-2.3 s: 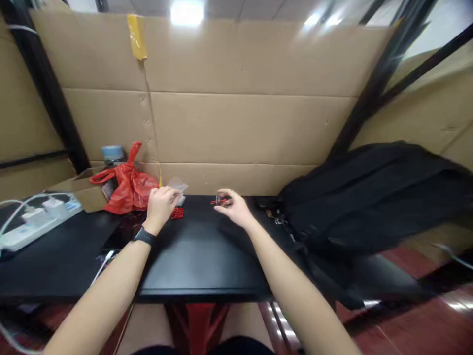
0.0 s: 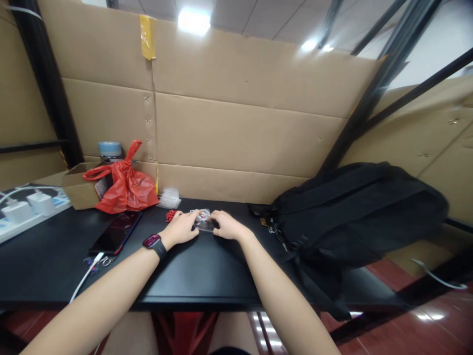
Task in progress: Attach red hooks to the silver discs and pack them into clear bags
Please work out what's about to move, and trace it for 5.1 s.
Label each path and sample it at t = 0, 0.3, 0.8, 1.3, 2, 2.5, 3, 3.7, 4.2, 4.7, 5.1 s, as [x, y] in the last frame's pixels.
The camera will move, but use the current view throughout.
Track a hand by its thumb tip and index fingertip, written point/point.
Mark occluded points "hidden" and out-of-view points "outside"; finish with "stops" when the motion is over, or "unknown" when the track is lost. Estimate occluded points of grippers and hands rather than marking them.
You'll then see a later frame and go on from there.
clear plastic bag: [204, 221] [202, 218] [201, 219] [199, 218] [193, 200] stops
pair of silver discs with red hooks: [204, 216] [202, 218] [201, 219] [199, 218] [193, 200] stops
silver disc: hidden hidden hidden hidden hidden [223, 215] [223, 215] [223, 216] [222, 215] [223, 210] [217, 207]
left hand: [197, 229]/[204, 216] [194, 220]/[198, 214] [194, 222]/[199, 217] [193, 220]/[192, 224] [167, 203]/[166, 206] [174, 215]/[176, 214] [177, 215]/[177, 217] [179, 211]/[180, 213] [178, 206]/[179, 208] [181, 205]/[183, 206] [186, 208]/[184, 209]
right hand: [213, 231]/[206, 222] [214, 233]/[205, 224] [208, 221]/[208, 211] [206, 217]/[204, 217] [198, 215]/[196, 207] [222, 220]/[221, 213] [223, 218]/[224, 210] [223, 218]/[225, 213] [223, 216]/[224, 212] [223, 210]/[226, 207] [215, 210]/[219, 205]

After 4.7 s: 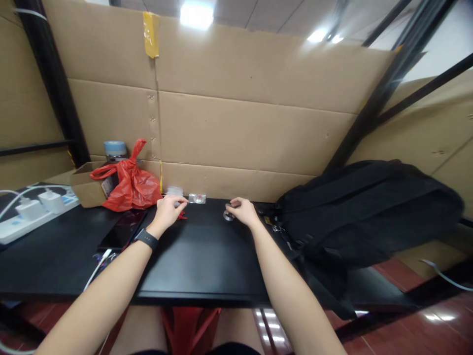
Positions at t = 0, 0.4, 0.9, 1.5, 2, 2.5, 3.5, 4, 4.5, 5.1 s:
silver disc: [228, 208] [221, 205] [199, 206] [199, 206] [201, 207] [202, 216] [206, 231] stops
red hook: [186, 202] [190, 205] [197, 205] [197, 206] [200, 208] [202, 216] [208, 228] stops
silver disc: hidden hidden hidden hidden hidden hidden [228, 212] [200, 208] stops
left hand: [186, 203]/[188, 204] [190, 206]/[189, 207] [198, 209]/[199, 209] [198, 209]/[199, 209] [199, 209]/[200, 209] [201, 218]/[203, 213] [193, 209]/[193, 210] [200, 210]/[198, 204] stops
right hand: [227, 208]/[230, 205] [220, 209]/[223, 204] [200, 215]/[201, 205] [198, 214]/[202, 207] [203, 209]/[204, 214] [205, 215]/[205, 218] [227, 215]/[227, 209] [200, 218]/[201, 205] [197, 216]/[204, 208] [202, 205]/[201, 214]

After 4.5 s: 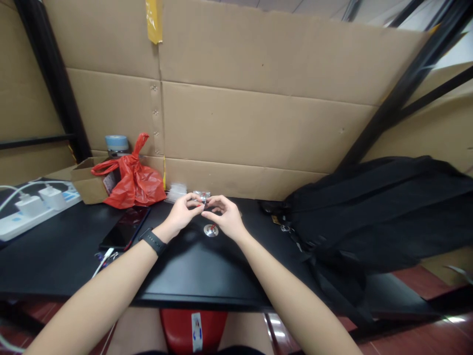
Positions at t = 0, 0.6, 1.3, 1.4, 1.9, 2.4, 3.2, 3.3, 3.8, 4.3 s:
silver disc: [211, 231] [211, 231] [211, 231] [211, 231] [211, 231] [211, 231] [210, 231] [211, 228] [209, 209] [212, 206]
red hook: [214, 228] [214, 228] [214, 228] [214, 228] [214, 228] [214, 228] [213, 226] [214, 224] [211, 208] [216, 209]
silver disc: [205, 204] [207, 207] [206, 206] [206, 207] [207, 207] [208, 210] [201, 215] [201, 214] [205, 209] [210, 206]
left hand: [206, 207]/[202, 202] [208, 209]/[203, 205] [208, 210]/[202, 206] [208, 209]/[201, 205] [208, 210]/[201, 206] [209, 214]/[209, 211] [201, 211]/[201, 213] [201, 211]/[201, 213] [205, 208]/[204, 208] [182, 195]/[183, 194]
right hand: [202, 215]/[210, 206] [208, 203]/[206, 212] [205, 215]/[210, 209] [205, 211]/[208, 210] [208, 210]/[208, 214] [211, 214]/[210, 216] [213, 231]/[212, 232] [213, 226]/[213, 228] [208, 210]/[210, 208] [208, 213]/[210, 201]

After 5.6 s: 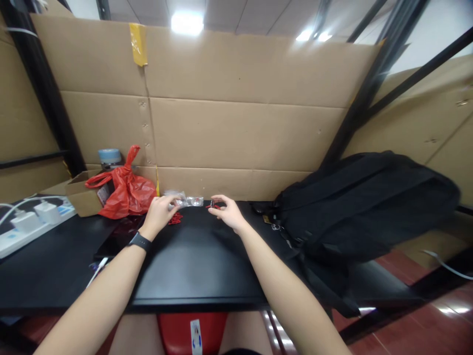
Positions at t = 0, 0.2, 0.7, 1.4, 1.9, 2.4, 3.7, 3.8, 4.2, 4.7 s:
silver disc: [212, 204] [213, 203] [215, 219] [214, 222] [209, 223] [206, 220] [205, 217] [206, 219] [208, 223] [209, 227]
red hook: [217, 206] [218, 206] [219, 219] [219, 221] [214, 222] hidden hidden hidden hidden hidden
silver disc: [211, 204] [211, 203] [212, 220] [212, 222] [208, 224] [204, 221] [204, 217] [205, 219] [207, 223] [208, 227]
clear plastic bag: [181, 201] [199, 212] [207, 218] [206, 218] [206, 222] [207, 222] [205, 217] [206, 219] [209, 223] [209, 227]
left hand: [179, 207]/[180, 203] [197, 218]/[194, 220] [207, 240]/[211, 232] [206, 240]/[212, 232] [204, 244]/[213, 235] [201, 244]/[209, 234] [202, 229]/[202, 217] [202, 224]/[200, 224] [203, 227]/[201, 227] [201, 226]/[200, 232]
right hand: [209, 210]/[210, 199] [211, 210]/[211, 199] [216, 230]/[211, 221] [217, 236]/[219, 229] [214, 230]/[208, 221] [215, 223]/[208, 224] [216, 220]/[215, 221] [216, 223]/[214, 223] [217, 226]/[216, 229] [217, 225]/[217, 230]

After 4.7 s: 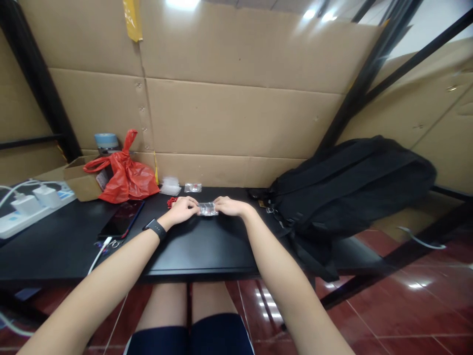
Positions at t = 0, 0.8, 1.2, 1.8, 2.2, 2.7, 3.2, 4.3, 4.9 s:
silver disc: [208, 209] [202, 205] [205, 210] [206, 189] stops
silver disc: [206, 209] [201, 205] [203, 210] [205, 189] stops
clear plastic bag: [208, 209] [202, 205] [205, 209] [205, 188] stops
silver disc: hidden hidden hidden hidden [222, 200] [220, 192] [193, 192] [206, 208] [205, 210]
red hook: hidden hidden hidden hidden [178, 203] [180, 194] [191, 192] [210, 204] [207, 205]
left hand: [200, 208]/[199, 214] [199, 209]/[203, 195] [196, 207]/[198, 198] [169, 198]/[174, 197] [175, 206]/[177, 205] [180, 195]/[181, 197] [192, 194]/[194, 195] [173, 198]/[174, 199] [182, 200]/[181, 203]
right hand: [214, 208]/[215, 213] [210, 208]/[203, 198] [208, 211]/[203, 205] [207, 199]/[206, 191] [223, 204]/[221, 198] [221, 198]/[220, 190] [193, 201]/[195, 189] [210, 203]/[212, 207] [221, 202]/[225, 199]

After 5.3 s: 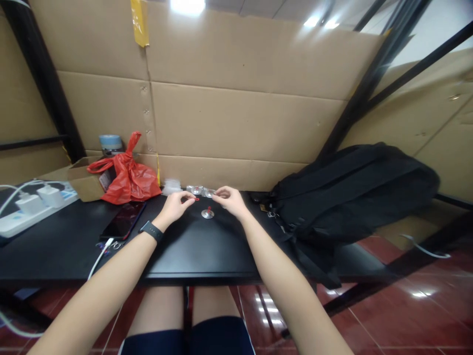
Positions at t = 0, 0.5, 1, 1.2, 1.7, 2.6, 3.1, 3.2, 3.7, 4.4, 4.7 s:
silver disc: [208, 214] [208, 214] [208, 214] [208, 214] [208, 214] [208, 214] [208, 214] [208, 214] [201, 205] [202, 203] [207, 200]
silver disc: [214, 194] [196, 196] [195, 195] [196, 195] [199, 194] [199, 194] [199, 202] [197, 208] [196, 204] [201, 203] [206, 200]
left hand: [195, 200]/[196, 200] [196, 195]/[198, 198] [196, 195]/[198, 197] [196, 195]/[198, 197] [196, 196]/[197, 196] [196, 197]/[196, 198] [199, 209]/[199, 207] [196, 208]/[197, 208] [194, 204]/[195, 205] [183, 199]/[185, 200] [162, 202]/[169, 200]
right hand: [212, 197]/[216, 195] [196, 203]/[199, 195] [196, 202]/[199, 195] [195, 202]/[198, 196] [197, 201]/[200, 193] [199, 196]/[200, 201] [202, 201]/[201, 205] [206, 206]/[203, 203] [202, 204]/[203, 206] [200, 205]/[204, 201] [205, 206]/[206, 197]

